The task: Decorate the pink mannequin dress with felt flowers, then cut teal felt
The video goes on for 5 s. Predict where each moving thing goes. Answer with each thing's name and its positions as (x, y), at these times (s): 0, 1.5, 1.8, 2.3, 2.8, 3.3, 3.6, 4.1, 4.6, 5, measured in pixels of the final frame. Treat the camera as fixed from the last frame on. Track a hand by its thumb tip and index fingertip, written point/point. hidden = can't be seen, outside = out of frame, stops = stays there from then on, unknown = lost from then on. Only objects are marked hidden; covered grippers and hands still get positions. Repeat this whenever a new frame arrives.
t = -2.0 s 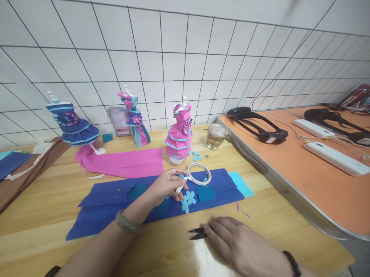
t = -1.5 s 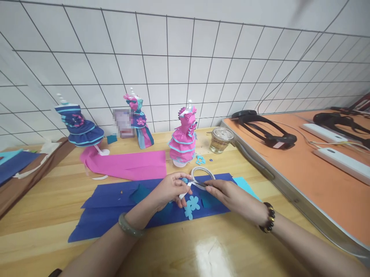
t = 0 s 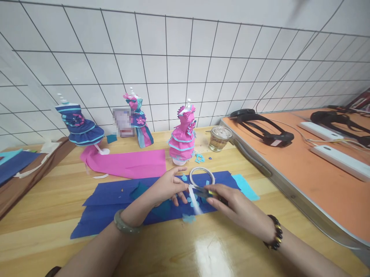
yellow and black thread snips: (206, 193) (218, 243) stops
light blue felt flower: (188, 219) (198, 225) stops
left hand: (192, 185)/(188, 169) (188, 181)/(188, 178) (186, 176)/(188, 172) (188, 182)/(193, 180) (187, 171)/(191, 180) (186, 169)/(185, 176) (188, 174)/(192, 181) (184, 168)/(188, 176) (181, 165)/(188, 177) (185, 166)/(190, 179)
right hand: (210, 200)/(203, 190) (189, 175)/(187, 178) (191, 179)/(185, 178) (190, 179)/(187, 175) (194, 176)/(186, 176) (194, 177)/(187, 170) (193, 178)/(186, 173) (193, 180)/(185, 172) (193, 180)/(185, 171) (194, 178)/(187, 169)

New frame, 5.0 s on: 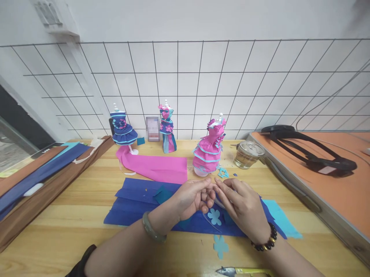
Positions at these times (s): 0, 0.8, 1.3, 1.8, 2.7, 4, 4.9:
left hand: (212, 177)/(217, 192) (210, 177)/(215, 193) (211, 180)/(216, 197) (212, 179)/(219, 199) (206, 174)/(217, 190) (214, 161)/(208, 164) (212, 160)/(208, 162)
right hand: (220, 191)/(213, 181) (218, 195)/(210, 184) (218, 195)/(211, 184) (217, 194)/(214, 192) (220, 192)/(216, 190) (222, 163)/(220, 162) (216, 164)/(212, 162)

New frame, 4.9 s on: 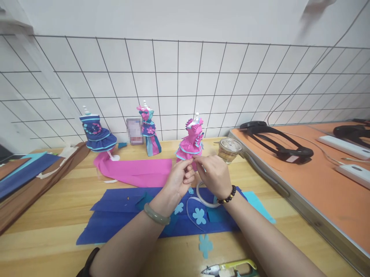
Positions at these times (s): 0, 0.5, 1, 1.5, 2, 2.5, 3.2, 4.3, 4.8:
light blue felt flower: (199, 216) (199, 216) (199, 216) (199, 216) (199, 216) (199, 216) (199, 216) (205, 195) (192, 159)
right hand: (197, 164)/(194, 162) (202, 159)/(200, 154) (200, 160)/(197, 154) (199, 156)/(199, 152) (201, 155)/(201, 150) (201, 155)/(200, 151) (205, 153)/(204, 149) (208, 195)/(206, 196) (195, 158)/(196, 157)

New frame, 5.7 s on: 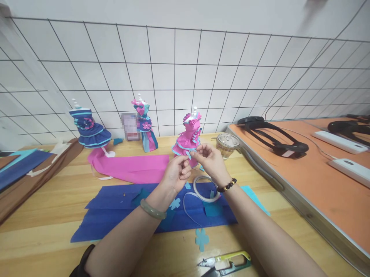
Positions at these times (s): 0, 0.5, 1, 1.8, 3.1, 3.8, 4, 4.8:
light blue felt flower: (189, 155) (190, 153) (189, 154) (191, 153) (183, 150) stops
left hand: (189, 158)/(186, 160) (188, 157)/(184, 160) (187, 156)/(183, 161) (187, 156)/(183, 161) (199, 105)/(191, 104) (192, 106)/(189, 110) (191, 106)/(188, 110) (191, 110)/(188, 104)
right hand: (190, 152)/(197, 151) (198, 147)/(199, 150) (197, 162)/(189, 154) (209, 155)/(205, 156) (241, 135)/(241, 129) (238, 136)/(237, 131) (237, 137)/(236, 131) (219, 143)/(217, 137)

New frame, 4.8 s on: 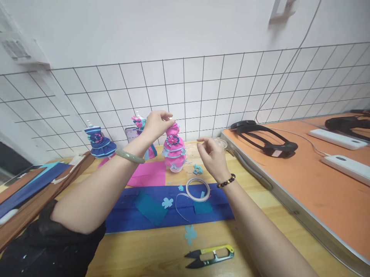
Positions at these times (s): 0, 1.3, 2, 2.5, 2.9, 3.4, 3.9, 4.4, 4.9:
mannequin in pink ruffled dress: (174, 148) (174, 148) (174, 148) (174, 148) (174, 148) (174, 148) (167, 144) stops
left hand: (174, 122)/(174, 117) (176, 117)/(176, 116) (172, 117)/(171, 116) (175, 116)/(174, 117) (177, 117)/(176, 119) (174, 115)/(173, 116) (155, 109)/(153, 110) (154, 111)/(152, 113) (153, 110)/(150, 112)
right hand: (199, 147)/(197, 142) (188, 154)/(190, 152) (188, 151)/(191, 154) (183, 154)/(188, 150) (184, 153)/(189, 149) (184, 153)/(189, 147) (191, 150)/(191, 157) (178, 161)/(185, 164) (178, 163)/(181, 163)

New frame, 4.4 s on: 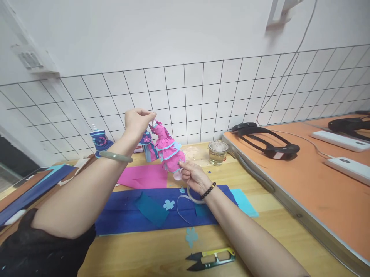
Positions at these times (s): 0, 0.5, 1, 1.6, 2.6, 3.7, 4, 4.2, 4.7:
mannequin in pink ruffled dress: (167, 148) (167, 148) (167, 147) (166, 147) (165, 145) (161, 144) (157, 147) (159, 147) (160, 148)
light blue felt flower: hidden hidden hidden (168, 152) (160, 152) (154, 156) (160, 151) (161, 153) (164, 154)
left hand: (156, 115)/(154, 117) (155, 114)/(152, 116) (154, 114)/(152, 115) (156, 112)/(154, 112) (153, 110)/(151, 109) (146, 109)/(145, 107) (143, 110)/(141, 106) (144, 109)/(143, 105) (149, 110)/(148, 107)
right hand: (180, 163)/(186, 166) (179, 164)/(183, 165) (178, 166)/(184, 166) (184, 161)/(186, 162) (188, 156)/(186, 160) (187, 156)/(186, 161) (184, 156)/(184, 162) (183, 159)/(184, 162) (180, 161)/(184, 160)

